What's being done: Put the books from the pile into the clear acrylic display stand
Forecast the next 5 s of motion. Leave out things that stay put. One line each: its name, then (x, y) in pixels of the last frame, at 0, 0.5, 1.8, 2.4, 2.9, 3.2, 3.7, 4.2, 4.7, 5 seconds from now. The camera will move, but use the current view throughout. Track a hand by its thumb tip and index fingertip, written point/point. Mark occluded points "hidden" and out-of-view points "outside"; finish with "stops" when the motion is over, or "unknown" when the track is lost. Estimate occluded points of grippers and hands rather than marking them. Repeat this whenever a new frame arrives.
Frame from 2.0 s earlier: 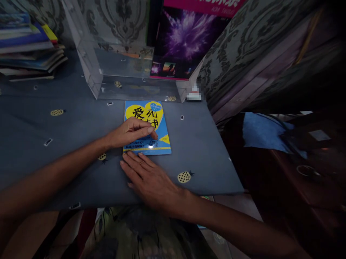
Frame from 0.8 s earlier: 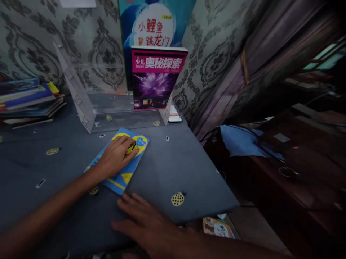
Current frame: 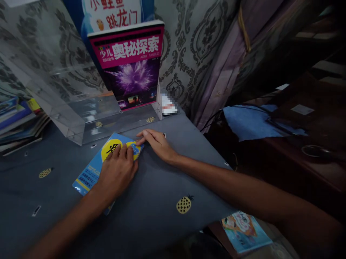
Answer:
blue book with yellow heart: (110, 168) (110, 168) (110, 168) (108, 172) (110, 166) (111, 163) stops
left hand: (135, 158)/(132, 149) (133, 157)/(131, 148) (134, 158)/(132, 148) (132, 171)/(130, 154) (132, 197)/(133, 162) (134, 188)/(133, 159) (128, 186)/(128, 168) (126, 184)/(128, 171) stops
right hand: (141, 130)/(135, 137) (143, 129)/(136, 134) (141, 139)/(140, 147) (138, 141)/(137, 147) (125, 134)/(123, 136) (122, 135)/(117, 134) (125, 144)/(117, 143) (133, 163)/(123, 165) (132, 166)/(125, 168) (132, 168)/(124, 173)

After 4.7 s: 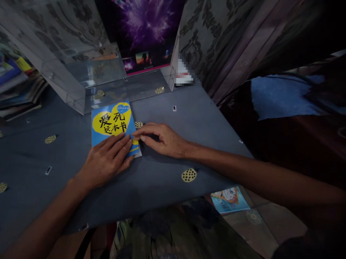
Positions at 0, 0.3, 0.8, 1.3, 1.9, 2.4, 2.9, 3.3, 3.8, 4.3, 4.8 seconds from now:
left hand: (131, 153)/(138, 141) (131, 153)/(136, 143) (129, 152)/(133, 141) (130, 121)/(132, 111) (129, 113)/(131, 105) (129, 116)/(132, 106) (131, 127)/(138, 116) (134, 138)/(142, 125) (135, 138)/(139, 122) (132, 119)/(132, 108) (105, 121)/(105, 113)
right hand: (140, 137)/(132, 139) (139, 138)/(131, 143) (142, 157)/(134, 159) (142, 160)/(138, 163) (141, 158)/(136, 159) (140, 156)/(133, 158) (141, 155)/(133, 157) (141, 155)/(133, 158) (141, 155)/(132, 159) (141, 156)/(131, 158) (132, 139)/(124, 138)

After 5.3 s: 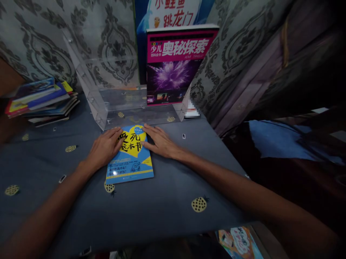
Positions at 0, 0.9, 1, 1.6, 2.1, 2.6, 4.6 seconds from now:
blue book with yellow heart: (129, 152) (128, 153) (128, 153) (128, 153) (130, 154) (128, 156) (145, 143)
left hand: (122, 139)/(123, 131) (122, 139)/(124, 131) (122, 138)/(124, 132) (127, 152)/(132, 143) (131, 189)/(146, 179) (106, 203)/(118, 189) (128, 121)/(133, 122)
right hand: (140, 143)/(140, 129) (150, 174)/(142, 160) (151, 182)/(143, 166) (156, 196)/(145, 181) (157, 193)/(144, 181) (154, 194)/(145, 180) (161, 124)/(152, 122)

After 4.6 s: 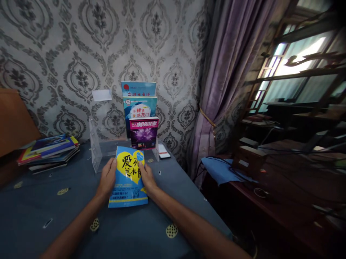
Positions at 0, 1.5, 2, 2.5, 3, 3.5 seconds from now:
blue book with yellow heart: (129, 176) (131, 175) (130, 174) (130, 171) (131, 170) (135, 165)
left hand: (119, 158)/(121, 160) (124, 171)/(118, 169) (124, 171)/(119, 170) (122, 166)/(120, 167) (124, 173)/(124, 167) (128, 167)/(126, 161)
right hand: (140, 162)/(136, 162) (142, 171)/(141, 167) (142, 170)/(140, 169) (143, 167)/(140, 165) (143, 163)/(142, 165) (146, 158)/(146, 161)

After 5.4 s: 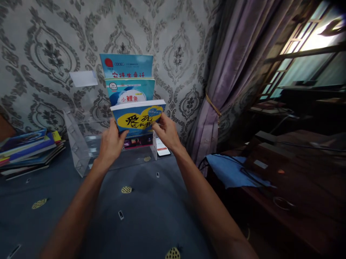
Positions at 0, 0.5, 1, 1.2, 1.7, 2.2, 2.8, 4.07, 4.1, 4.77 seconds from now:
left hand: (126, 131)/(119, 120) (128, 131)/(122, 125) (128, 132)/(122, 126) (128, 133)/(123, 127) (130, 132)/(118, 117) (130, 131)/(117, 112) (127, 132)/(118, 115) (125, 133)/(119, 118) stops

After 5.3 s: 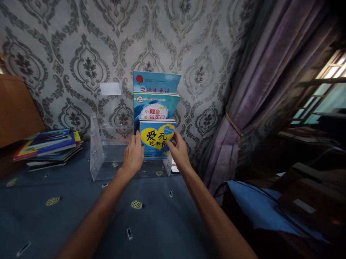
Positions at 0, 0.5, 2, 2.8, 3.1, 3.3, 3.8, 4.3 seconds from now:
left hand: (142, 145)/(140, 130) (140, 144)/(140, 131) (131, 158)/(135, 149) (140, 153)/(139, 153) (139, 154)/(139, 153) (139, 154)/(139, 153) (136, 156)/(137, 150) (127, 176)/(135, 165)
right hand: (166, 141)/(168, 129) (167, 141)/(168, 130) (165, 172)/(170, 159) (164, 157)/(169, 147) (165, 158)/(169, 147) (164, 158)/(169, 147) (165, 159)/(168, 151) (133, 194)/(129, 193)

